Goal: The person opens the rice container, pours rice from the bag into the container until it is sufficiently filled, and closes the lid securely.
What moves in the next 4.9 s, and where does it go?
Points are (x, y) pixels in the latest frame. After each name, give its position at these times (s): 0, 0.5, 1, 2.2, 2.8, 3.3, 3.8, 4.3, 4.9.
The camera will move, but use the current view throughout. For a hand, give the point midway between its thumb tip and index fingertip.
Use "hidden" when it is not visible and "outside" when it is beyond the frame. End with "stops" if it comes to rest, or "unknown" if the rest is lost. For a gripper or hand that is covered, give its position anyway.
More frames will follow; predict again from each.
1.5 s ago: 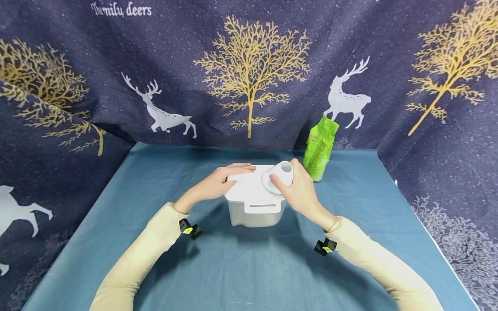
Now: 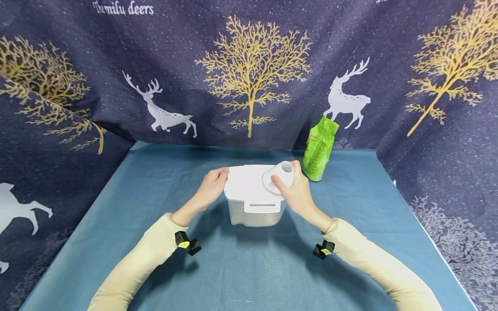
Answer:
left hand: (230, 173) (224, 177) (224, 176) (225, 175) (226, 169) (243, 168) (249, 170) stops
right hand: (278, 173) (278, 172) (277, 172) (278, 172) (278, 172) (288, 172) (291, 170) (294, 175) (291, 177)

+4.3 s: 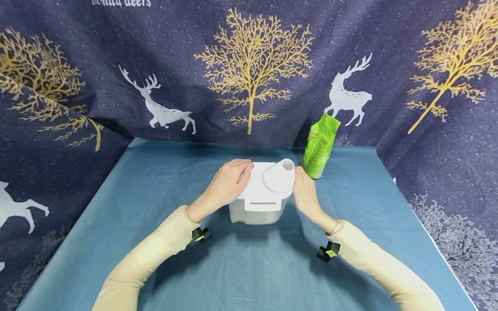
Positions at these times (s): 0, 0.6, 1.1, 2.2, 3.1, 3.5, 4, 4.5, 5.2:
white container lid with spout: (259, 181) (259, 181) (259, 181) (260, 181) (260, 182) (260, 181) (259, 174) (254, 169) (245, 162)
left hand: (251, 166) (252, 167) (251, 167) (257, 172) (258, 175) (258, 173) (254, 167) (247, 161) (235, 154)

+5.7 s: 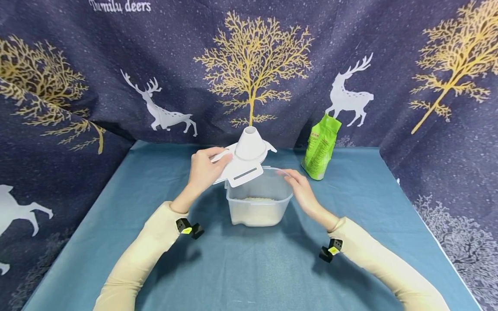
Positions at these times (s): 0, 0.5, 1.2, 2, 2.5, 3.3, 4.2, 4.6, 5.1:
white container lid with spout: (238, 161) (230, 157) (219, 156) (203, 160) (198, 164) (189, 173) (186, 183) stops
left hand: (228, 152) (219, 151) (207, 152) (192, 155) (187, 160) (178, 168) (175, 179) stops

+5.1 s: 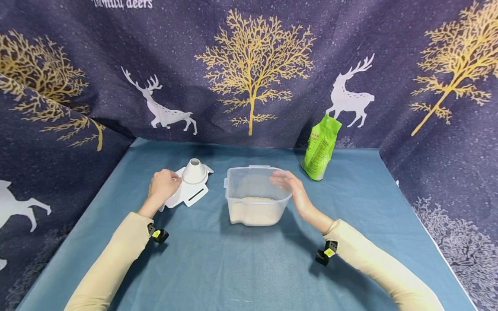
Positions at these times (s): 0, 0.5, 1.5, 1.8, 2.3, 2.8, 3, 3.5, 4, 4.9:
left hand: (176, 178) (187, 171) (216, 171) (221, 168) (231, 170) (233, 171) stops
right hand: (278, 175) (278, 175) (278, 175) (278, 175) (278, 174) (287, 169) (293, 170) (299, 176) (309, 179) (324, 177)

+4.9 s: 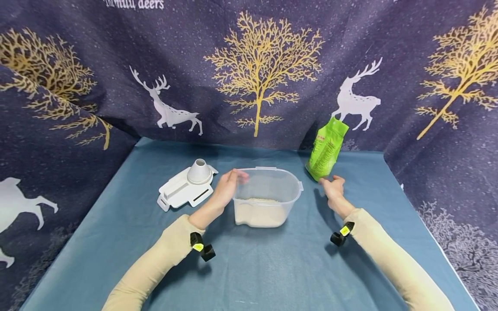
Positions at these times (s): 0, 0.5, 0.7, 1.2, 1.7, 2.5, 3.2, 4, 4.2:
right hand: (329, 179) (322, 174) (322, 172) (319, 170) (318, 166) (318, 167) (317, 170) (315, 174) (314, 175)

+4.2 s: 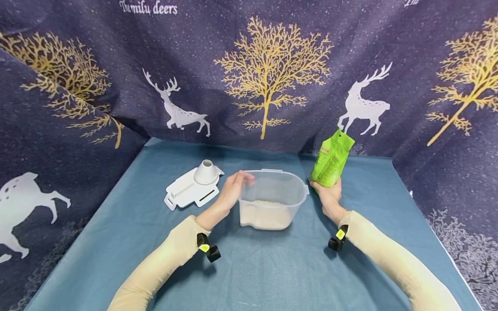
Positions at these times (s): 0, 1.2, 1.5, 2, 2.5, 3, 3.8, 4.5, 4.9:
green rice bag: (331, 160) (329, 164) (330, 165) (329, 167) (328, 170) (327, 173) (325, 175) stops
right hand: (321, 178) (320, 183) (319, 183) (317, 185) (317, 188) (315, 191) (312, 193) (311, 196) (309, 198)

